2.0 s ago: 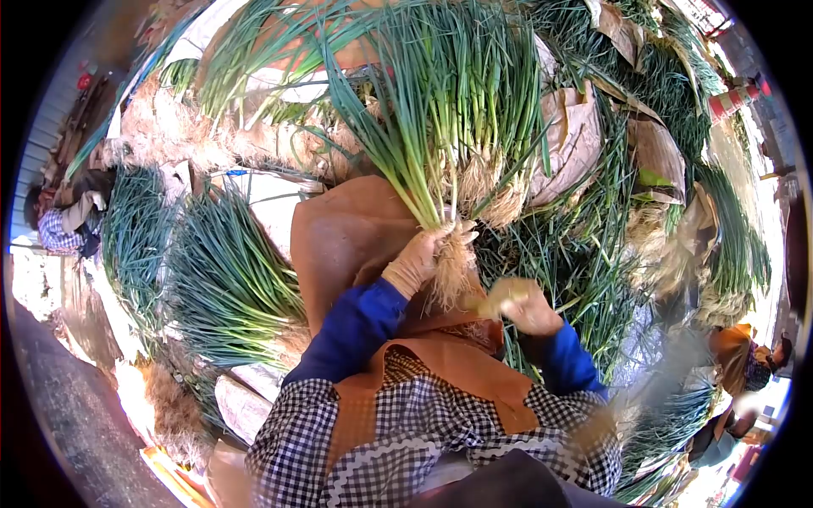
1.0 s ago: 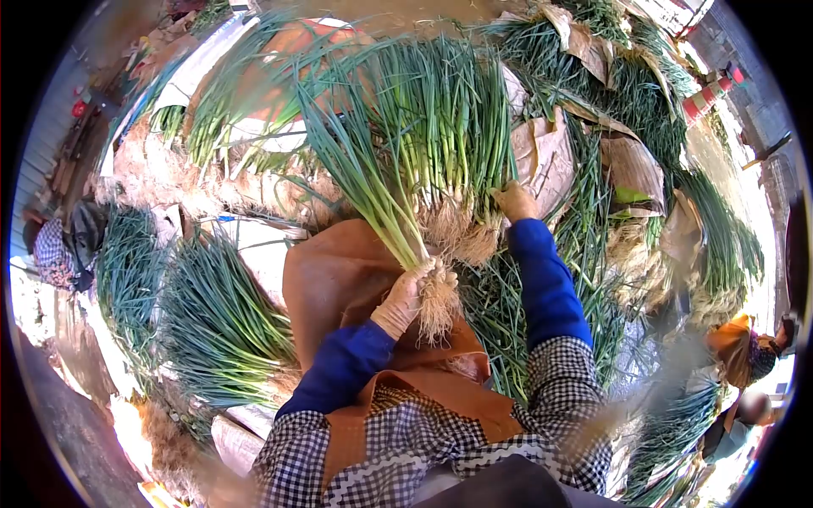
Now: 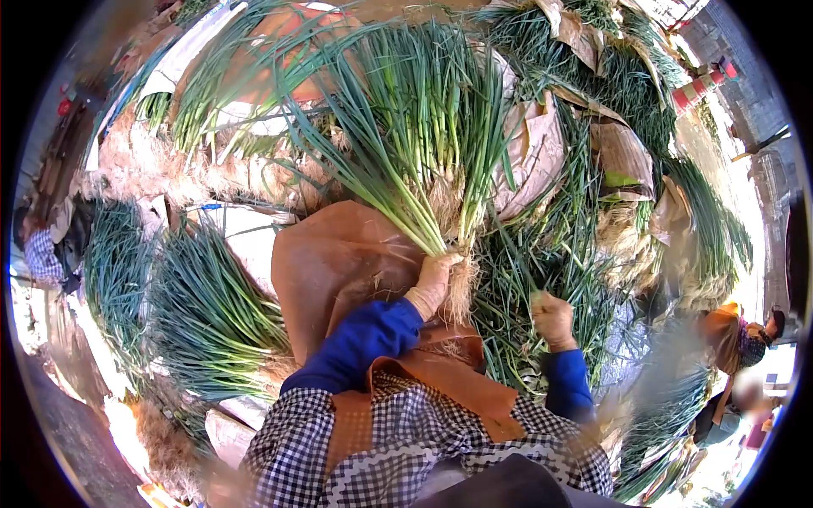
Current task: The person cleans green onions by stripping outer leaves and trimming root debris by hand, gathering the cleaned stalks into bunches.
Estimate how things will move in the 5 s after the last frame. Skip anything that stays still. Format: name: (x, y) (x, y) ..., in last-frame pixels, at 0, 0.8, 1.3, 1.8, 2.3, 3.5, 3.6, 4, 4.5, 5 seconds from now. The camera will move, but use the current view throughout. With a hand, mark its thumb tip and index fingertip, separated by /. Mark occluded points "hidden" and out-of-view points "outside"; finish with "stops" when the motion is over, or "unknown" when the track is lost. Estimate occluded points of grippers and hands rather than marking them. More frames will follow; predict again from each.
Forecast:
bunch of green onions: (419, 210) (422, 228) (418, 226) (382, 207) (381, 206) (393, 207) (405, 210) (413, 221) (409, 211) (407, 215)
left hand: (456, 256)/(462, 251) (463, 279)/(467, 269) (466, 280)/(467, 266) (465, 282)/(468, 274) (459, 277)/(462, 268) (449, 267)/(453, 257) (456, 269)/(461, 266) (461, 267)/(470, 261) (447, 254)/(453, 254) (442, 257)/(452, 249)
right hand: (532, 300)/(536, 303) (483, 223)/(474, 222) (491, 233)/(495, 239) (481, 202)/(481, 191) (484, 213)/(485, 185) (473, 241)/(480, 237) (479, 255)/(477, 262) (472, 216)/(467, 221) (490, 351)/(491, 346) (461, 269)/(454, 261)

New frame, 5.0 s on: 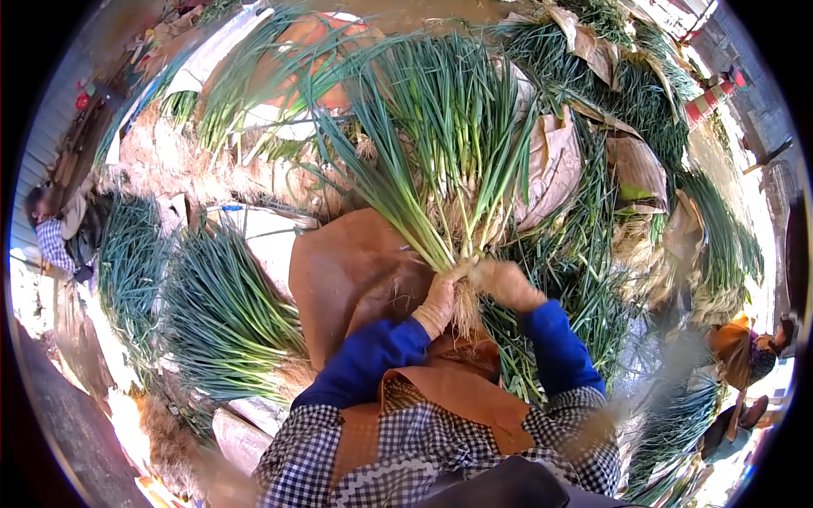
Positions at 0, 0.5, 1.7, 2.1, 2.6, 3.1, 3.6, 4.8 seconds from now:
bunch of green onions: (432, 222) (428, 217) (428, 223) (438, 219) (418, 205) (412, 216) (407, 188) (387, 204)
left hand: (465, 263)/(474, 256) (462, 265)/(472, 258) (469, 266)/(468, 254) (473, 266)/(482, 269) (474, 263)/(479, 264) (457, 263)/(472, 260) (428, 254)/(444, 219) (431, 261)/(442, 249)
right hand: (483, 277)/(476, 269) (472, 257)/(480, 254) (461, 257)/(468, 261) (489, 250)/(480, 250) (490, 244)/(485, 242) (488, 247)/(482, 246) (510, 207)/(515, 207) (516, 143)/(521, 125)

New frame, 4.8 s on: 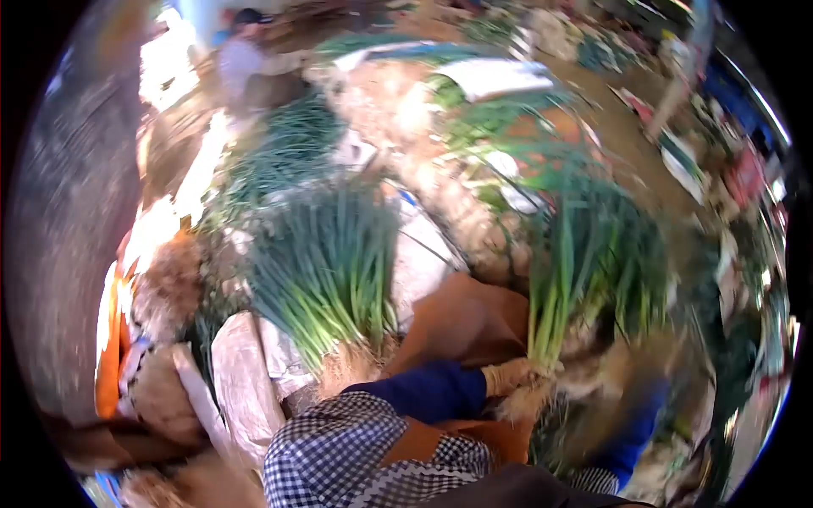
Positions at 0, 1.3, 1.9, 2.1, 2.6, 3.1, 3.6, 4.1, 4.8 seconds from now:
bunch of green onions: (553, 311) (562, 332) (558, 333) (565, 334) (555, 334) (561, 332) (559, 329) (557, 325) (559, 332)
right hand: (651, 334)/(662, 323) (597, 381)/(593, 381) (619, 455)/(605, 465) (578, 452)/(582, 454) (582, 344)/(579, 344) (567, 435)/(573, 434) (557, 446)/(552, 453) (570, 360)/(561, 354) (571, 364)/(568, 366)

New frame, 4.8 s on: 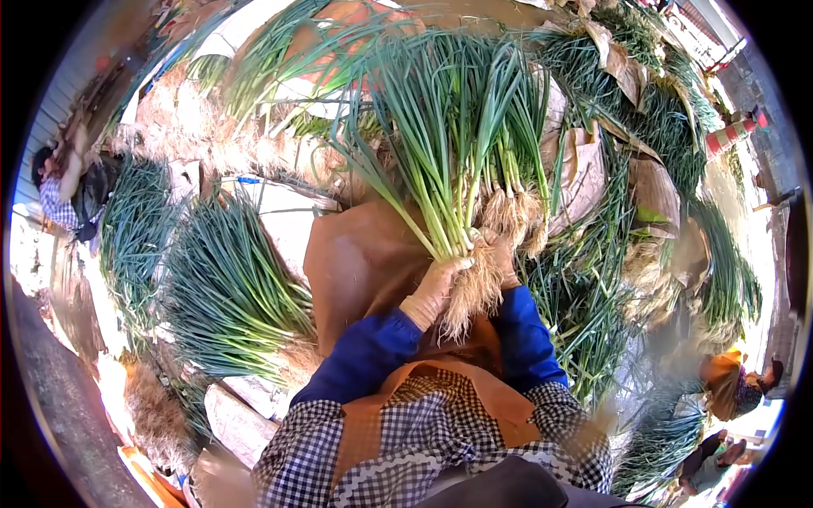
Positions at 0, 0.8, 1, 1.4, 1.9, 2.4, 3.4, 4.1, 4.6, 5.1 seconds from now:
bunch of green onions: (445, 210) (443, 202) (444, 200) (448, 206) (451, 208) (447, 204) (415, 196) (376, 201) (361, 209) (304, 249)
left hand: (466, 260)/(474, 254) (454, 252)/(471, 245) (456, 253)/(473, 249) (471, 261)/(476, 251) (468, 263)/(474, 251) (464, 262)/(474, 255) (445, 252)/(467, 242) (364, 240)/(392, 216) (297, 285)/(344, 252) (230, 303)/(273, 265)
right hand: (482, 232)/(478, 237) (512, 230)/(503, 236) (472, 232)/(463, 226) (487, 236)/(472, 233) (483, 240)/(473, 235) (465, 264)/(462, 251) (495, 245)/(504, 232) (583, 294)/(572, 303) (405, 202)/(378, 217) (354, 279)/(338, 275)

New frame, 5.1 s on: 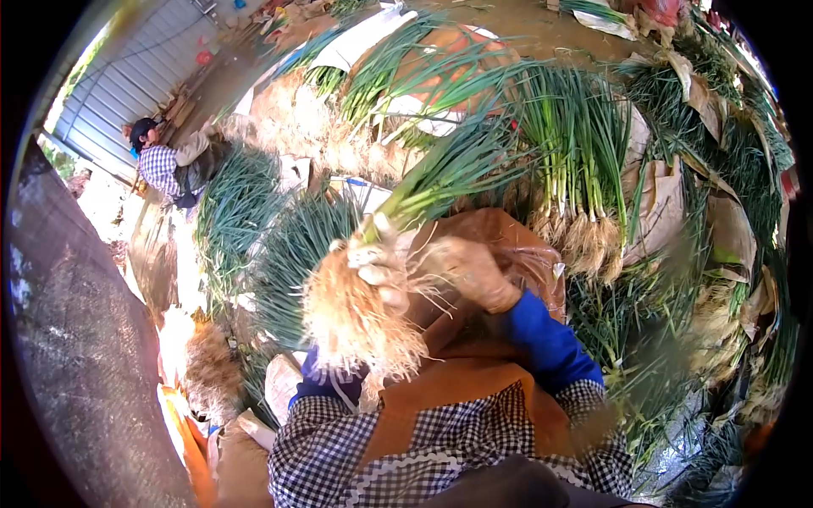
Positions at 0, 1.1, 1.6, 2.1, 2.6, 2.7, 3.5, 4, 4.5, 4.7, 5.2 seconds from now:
bunch of green onions: (406, 213) (336, 304) (325, 310) hidden hidden hidden hidden hidden hidden hidden hidden
small bunch of green onions: hidden hidden hidden hidden (559, 158) (561, 152) (566, 207) (557, 199) (560, 208) (561, 212) (571, 205)
left hand: (338, 244)/(380, 220) (370, 308)/(381, 304) (354, 337)/(353, 330) (371, 310)/(364, 300) (410, 255)/(409, 244) (462, 249)/(467, 239) (560, 277)/(566, 273) (556, 275)/(554, 265) (548, 266)/(556, 269) (549, 269)/(557, 274) (546, 248)/(528, 225)
right hand: (442, 260)/(429, 256) (595, 282)/(587, 295) (596, 308)/(590, 318) (585, 341)/(586, 335) (553, 202)/(565, 203) (564, 197)/(564, 196) (658, 340)/(653, 349) (561, 219)/(571, 211) (641, 334)/(646, 337) (581, 285)/(586, 280) (581, 256)/(573, 251)

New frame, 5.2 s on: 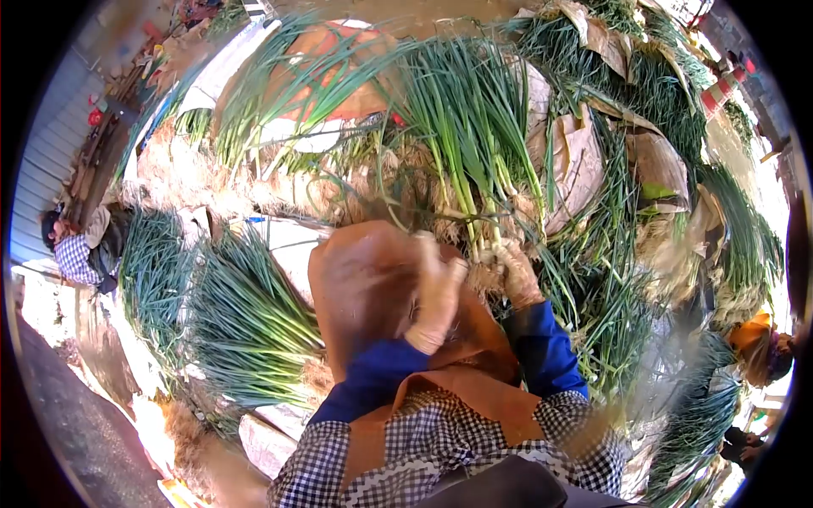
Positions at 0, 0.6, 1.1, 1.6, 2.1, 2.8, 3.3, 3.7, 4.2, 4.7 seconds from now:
small bunch of green onions: (473, 197) (456, 210) (461, 218) (418, 204) (431, 200) (432, 209) (453, 217) (431, 205) (420, 208) (428, 207)
left hand: (454, 257)/(430, 233) (471, 280)/(473, 274) (463, 269)/(476, 267) (392, 261)/(402, 256) (442, 261)/(447, 256) (452, 270)/(459, 263) (452, 280)/(462, 282) (451, 277)/(446, 267) (424, 271)/(439, 265) (426, 274)/(439, 273)
right hand: (497, 249)/(487, 245) (532, 233)/(524, 239) (505, 263)/(509, 249) (430, 223)/(421, 226) (444, 207)/(434, 205) (444, 213)/(430, 202) (472, 232)/(467, 223) (525, 295)/(529, 288) (475, 276)/(477, 274) (431, 237)/(428, 224)

